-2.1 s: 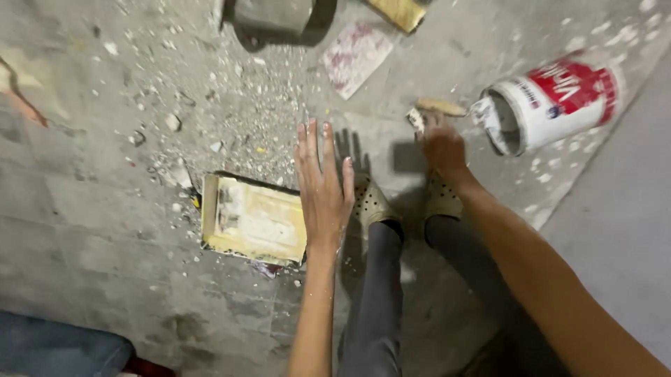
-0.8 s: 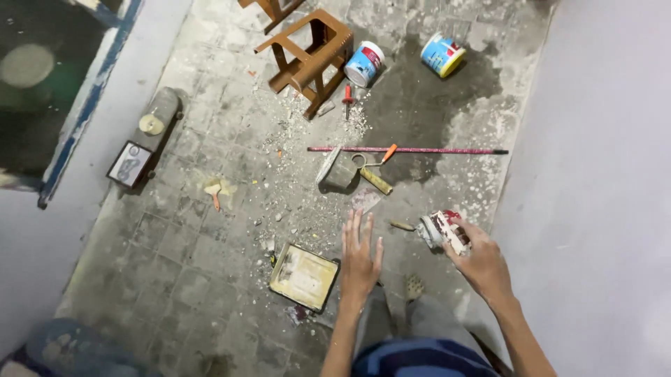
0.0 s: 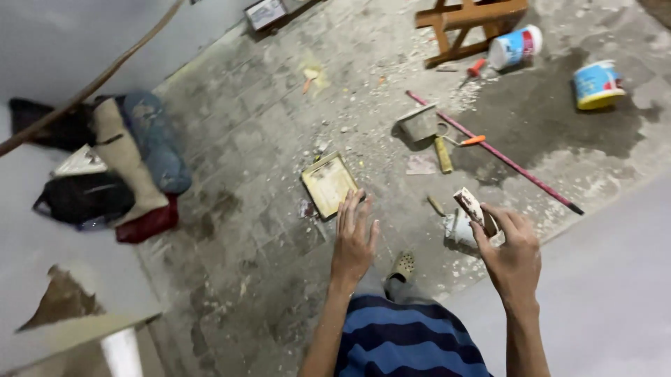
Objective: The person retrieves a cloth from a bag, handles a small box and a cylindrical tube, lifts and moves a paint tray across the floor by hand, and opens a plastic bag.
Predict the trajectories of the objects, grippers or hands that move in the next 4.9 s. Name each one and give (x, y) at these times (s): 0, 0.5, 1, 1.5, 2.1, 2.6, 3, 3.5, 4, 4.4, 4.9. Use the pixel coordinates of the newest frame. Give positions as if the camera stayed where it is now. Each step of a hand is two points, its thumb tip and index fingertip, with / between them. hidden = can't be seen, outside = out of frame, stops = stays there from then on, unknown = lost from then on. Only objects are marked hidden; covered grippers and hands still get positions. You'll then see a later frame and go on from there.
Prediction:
small paint-stained box with cardboard tube: (474, 209) (357, 250) (227, 317) (157, 289) (73, 195) (69, 104) (89, 53) outside outside outside outside
left hand: (376, 222)/(368, 193) (295, 282)/(281, 257) (176, 351)/(153, 335) (109, 331)/(92, 317) (47, 235)/(34, 221) (28, 118)/(16, 100) (47, 49)/(43, 28) outside outside outside outside
right hand: (477, 224)/(485, 204) (363, 266)/(365, 248) (234, 328)/(230, 317) (163, 298)/(160, 286) (80, 205)/(76, 190) (72, 117)/(70, 101) (88, 65)/(90, 51) outside outside outside outside

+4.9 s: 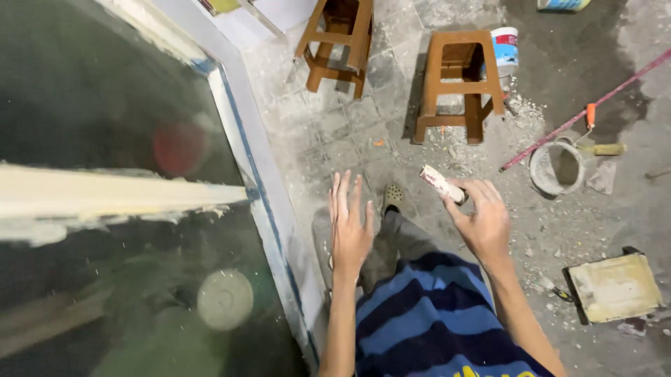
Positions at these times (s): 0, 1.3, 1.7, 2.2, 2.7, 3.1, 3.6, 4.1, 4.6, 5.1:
small paint-stained box with cardboard tube: (442, 184) outside outside outside outside outside outside hidden hidden hidden
left hand: (370, 205)/(359, 178) outside outside outside outside outside outside outside outside outside
right hand: (445, 198)/(452, 183) outside outside outside outside outside outside outside outside outside

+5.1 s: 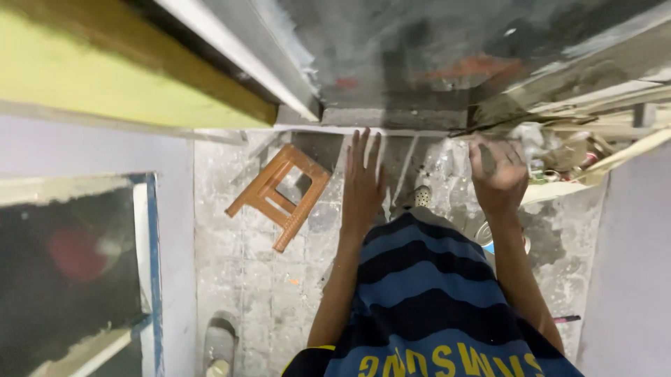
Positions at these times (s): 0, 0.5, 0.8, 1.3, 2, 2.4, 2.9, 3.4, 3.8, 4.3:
left hand: (384, 164)/(379, 134) (300, 191)/(270, 171) (272, 227)/(236, 221) (233, 310)/(198, 325) outside outside outside outside outside outside
right hand: (474, 144)/(478, 139) (353, 150)/(347, 128) (293, 167)/(273, 146) (210, 266)/(183, 263) outside outside outside outside outside outside

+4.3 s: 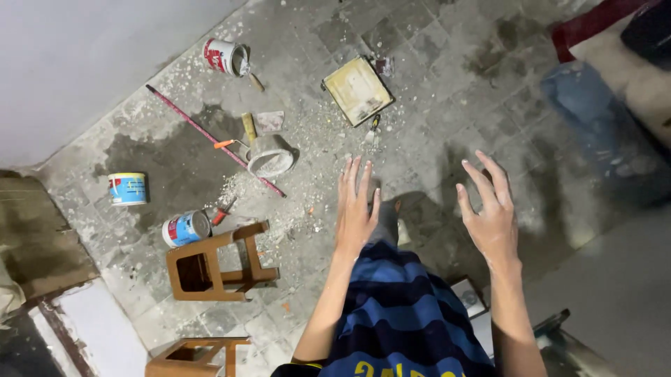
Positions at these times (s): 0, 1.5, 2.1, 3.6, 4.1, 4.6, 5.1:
yellow-stained paint tray: (358, 91) (358, 91) (358, 91) (353, 91) (356, 91) (382, 67) (448, 37)
left hand: (378, 192)/(368, 162) outside (386, 16)/(360, 19) (375, 107)/(373, 116) (378, 112)/(377, 114) (417, 100)/(413, 107) (517, 69)/(515, 79)
right hand: (459, 187)/(465, 164) outside outside (349, 67)/(340, 65) (348, 61)/(343, 60) (357, 35)/(352, 34) (398, 11)/(394, 14)

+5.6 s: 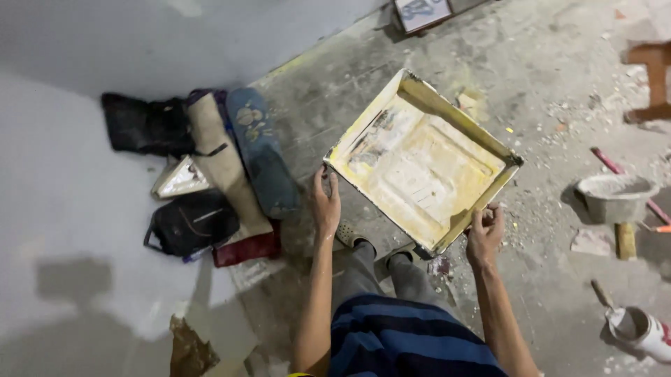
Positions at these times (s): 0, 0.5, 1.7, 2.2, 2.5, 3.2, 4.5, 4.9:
yellow-stained paint tray: (421, 162) (324, 145) (258, 66) (266, 58) (275, 70) (287, 92) stops
left hand: (333, 174)/(323, 166) (292, 186)/(273, 174) (227, 91)/(219, 86) (241, 90)/(238, 85) (257, 100)/(254, 97) (274, 121)/(268, 113) (251, 86)/(244, 76) (215, 46)/(205, 31)
right hand: (477, 210)/(480, 208) (370, 184)/(375, 182) (318, 68)/(318, 68) (310, 72)/(315, 69) (314, 78)/(315, 76) (315, 102)/(317, 99) (287, 67)/(286, 57) (268, 37)/(262, 21)

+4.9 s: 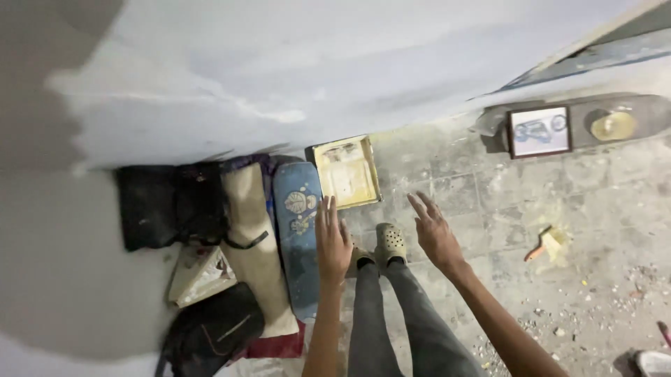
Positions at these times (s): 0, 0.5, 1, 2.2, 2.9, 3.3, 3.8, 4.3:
clear plastic bag: (489, 121) (489, 121) (489, 121) (489, 121) (489, 121) (489, 121) (483, 131) (506, 136)
left hand: (341, 221)/(332, 198) (357, 287)/(354, 250) (426, 306)/(441, 266) (642, 198)/(660, 151) (547, 114)/(562, 86) (493, 127)/(501, 108) (465, 148)/(471, 132) (484, 147)/(489, 132)
right hand: (416, 219)/(411, 193) (453, 289)/(465, 254) outside/(552, 350) outside (580, 137)/(618, 122) (505, 145)/(517, 134) (476, 139)/(485, 133) (490, 160)/(493, 156)

